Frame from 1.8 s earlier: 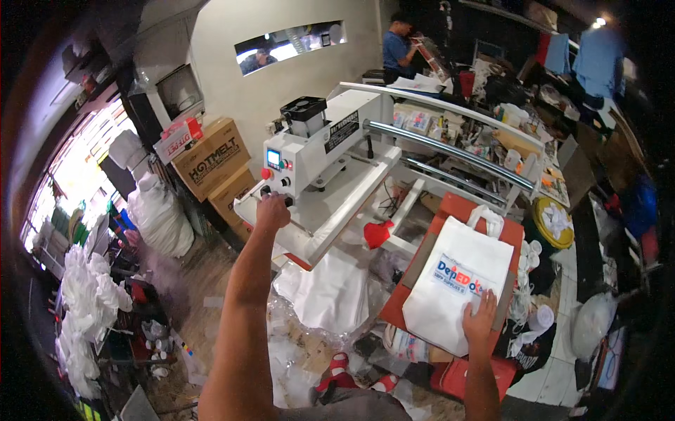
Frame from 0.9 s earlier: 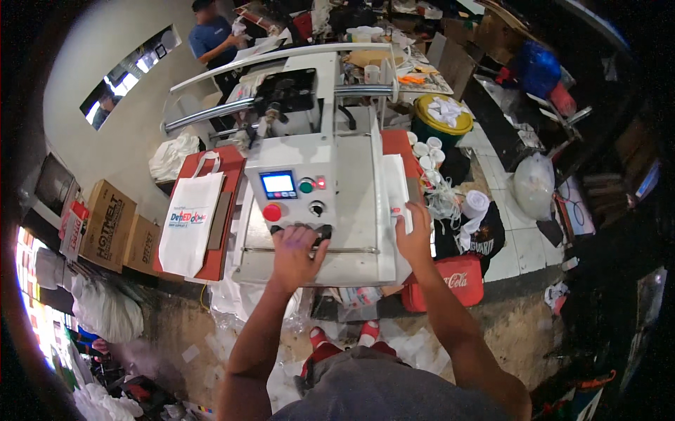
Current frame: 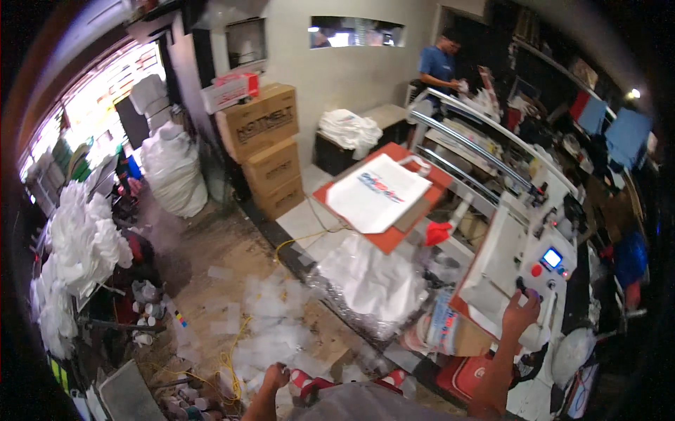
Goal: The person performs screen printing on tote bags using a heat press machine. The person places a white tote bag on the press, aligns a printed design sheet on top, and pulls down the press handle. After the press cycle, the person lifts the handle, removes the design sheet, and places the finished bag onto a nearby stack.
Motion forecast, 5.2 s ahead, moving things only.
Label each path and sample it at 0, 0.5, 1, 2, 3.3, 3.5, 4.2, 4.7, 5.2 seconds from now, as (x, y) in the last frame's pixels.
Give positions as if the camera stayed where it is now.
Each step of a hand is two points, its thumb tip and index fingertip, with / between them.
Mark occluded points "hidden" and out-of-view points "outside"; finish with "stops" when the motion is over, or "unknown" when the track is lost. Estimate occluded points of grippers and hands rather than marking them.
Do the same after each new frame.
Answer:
white heat press head: (522, 258) (524, 273) stops
white tote bag: (369, 276) (369, 276) (369, 276) (369, 276) (372, 305) (377, 302) (371, 314) (356, 290) (404, 133)
left hand: (289, 370)/(284, 366) (237, 379)/(238, 377) (235, 373)/(238, 378) (394, 214)/(397, 205) (246, 278)/(241, 278) (274, 276)/(271, 276) (346, 307)/(339, 303) (342, 252)/(354, 237) (354, 132)/(360, 123)
right hand: (517, 291)/(525, 291) (381, 339)/(391, 333) (397, 318)/(408, 320) (384, 234)/(391, 227) (394, 307)/(405, 307) (394, 307)/(401, 309) (373, 339)/(377, 345) (427, 308)/(443, 306) (429, 169)/(434, 160)

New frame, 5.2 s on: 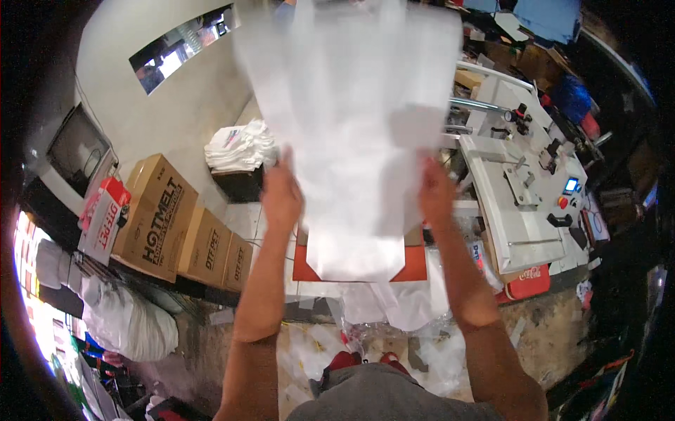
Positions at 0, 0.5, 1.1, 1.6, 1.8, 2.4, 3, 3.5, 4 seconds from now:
white tote bag: (356, 137) (355, 218) stops
left hand: (288, 178)/(287, 159) (314, 238)/(312, 223) (339, 214)/(335, 196) (310, 255)/(302, 257) (311, 255)/(304, 255) (308, 253)/(303, 253) (272, 343)/(265, 346) (344, 397)/(336, 399) (345, 394)/(336, 397)
right hand: (425, 171)/(423, 155) (397, 230)/(397, 224) (363, 211)/(367, 195) (399, 254)/(410, 252) (400, 253)/(410, 249) (400, 252)/(408, 249) (479, 307)/(483, 306) (490, 295)/(493, 295) (493, 288)/(496, 290)

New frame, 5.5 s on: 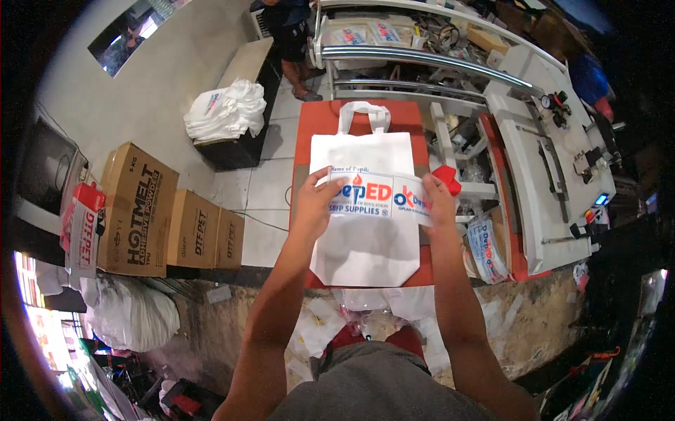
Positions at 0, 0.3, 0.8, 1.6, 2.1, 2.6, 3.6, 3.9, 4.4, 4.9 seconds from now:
white heat press head: (559, 181) (559, 181) (559, 181) (559, 181) (559, 181) (559, 181) (559, 181) (559, 181) (545, 167) (505, 169)
printed design transfer sheet: (374, 196) (368, 187) (359, 201) stops
left hand: (341, 180)/(336, 171) (339, 178)/(340, 175) (323, 187)/(322, 186) (333, 220)/(332, 205) (333, 220)/(331, 205) (333, 219)/(331, 205) (328, 217)/(326, 202) (249, 255)/(247, 246) (276, 352)/(273, 353) (295, 329)/(296, 330)
right hand: (430, 177)/(422, 178) (411, 188)/(398, 187) (398, 204)/(402, 196) (374, 210)/(382, 200) (379, 223)/(387, 204) (381, 222)/(387, 204) (381, 220)/(387, 204) (510, 223)/(517, 215) (554, 220)/(563, 212) (513, 232)/(525, 226)

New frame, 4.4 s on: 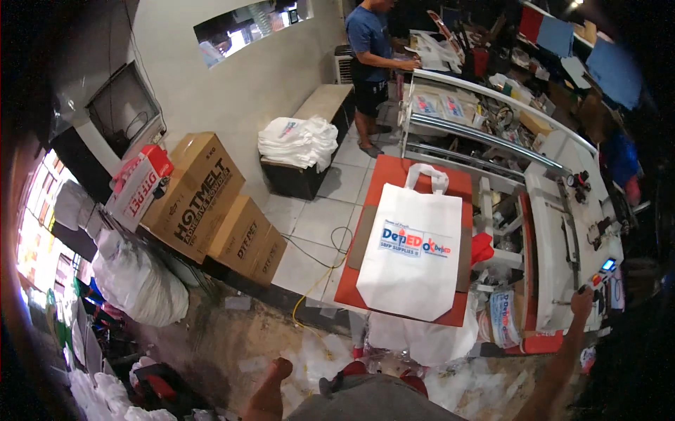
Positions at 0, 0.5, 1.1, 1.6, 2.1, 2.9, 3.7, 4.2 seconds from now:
white heat press head: (575, 242) (539, 237) (442, 220) (409, 201) stops
white tote bag: (424, 337) (424, 337) (424, 337) (424, 337) (424, 337) (424, 337) (424, 337) (444, 330)
printed design transfer sheet: hidden hidden (566, 274) (566, 274) (566, 274) (552, 272) (464, 385) (452, 389)
left hand: (288, 366)/(285, 366) (317, 349)/(316, 351) (350, 419)/(349, 420) outside (373, 415)/(373, 416) (546, 329)/(551, 317) (478, 397)/(478, 394) outside
right hand: (576, 292)/(585, 285) (537, 286)/(548, 283) (433, 275)/(441, 270) (463, 323)/(466, 309) (539, 350)/(539, 347) (573, 265)/(573, 264) (481, 370)/(479, 370) (460, 328)/(472, 323)

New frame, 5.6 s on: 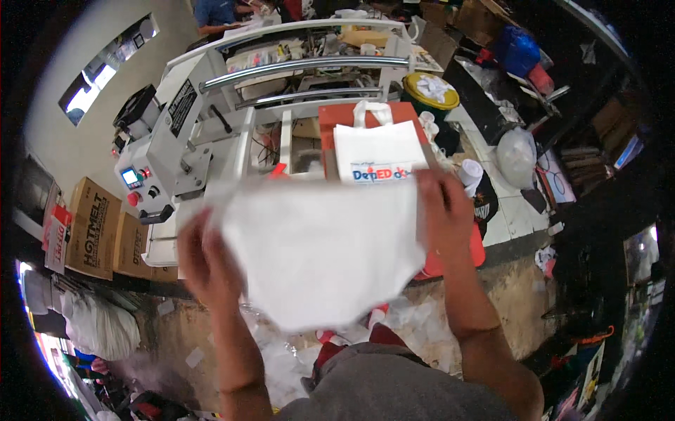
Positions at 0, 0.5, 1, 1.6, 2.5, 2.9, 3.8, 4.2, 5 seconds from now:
white tote bag: (322, 247) (393, 101) (382, 186) (383, 190) stops
left hand: (216, 220)/(211, 203) (330, 123)/(330, 104) (346, 191)/(344, 180) (372, 177)/(367, 158) (351, 214)/(339, 203) (358, 214)/(344, 198) (299, 262)/(288, 251) (335, 376)/(328, 372) outside/(324, 419)
right hand: (424, 177)/(419, 169) (452, 112)/(447, 102) (426, 185)/(424, 177) (390, 177)/(394, 159) (432, 214)/(437, 198) (431, 218)/(434, 200) (463, 245)/(461, 241) (392, 274)/(395, 266) (390, 254)/(392, 255)

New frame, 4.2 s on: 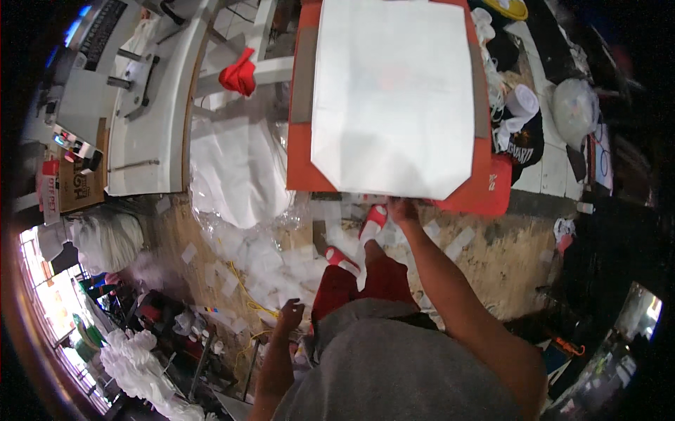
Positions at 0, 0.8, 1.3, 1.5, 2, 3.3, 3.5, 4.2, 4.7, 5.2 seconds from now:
printed design transfer sheet: hidden (378, 165) (394, 237) (420, 270) (391, 82) (385, 80) (382, 80) (385, 80) (389, 75) (404, 72)
left hand: (301, 304)/(297, 297) (294, 341)/(292, 336) (358, 287)/(357, 266) (392, 267)/(393, 244) (340, 63)/(330, 56) (356, 103)/(361, 78) (354, 103)/(360, 79) (354, 104)/(359, 79) (354, 102)/(356, 73) (120, 158)/(105, 152)
right hand: (387, 198)/(393, 188) (393, 169)/(396, 170) (419, 261)/(421, 257) (460, 253)/(458, 248) (457, 69)/(464, 62) (416, 110)/(425, 86) (414, 109)/(423, 86) (416, 108)/(427, 86) (420, 102)/(435, 78) (510, 168)/(512, 166)

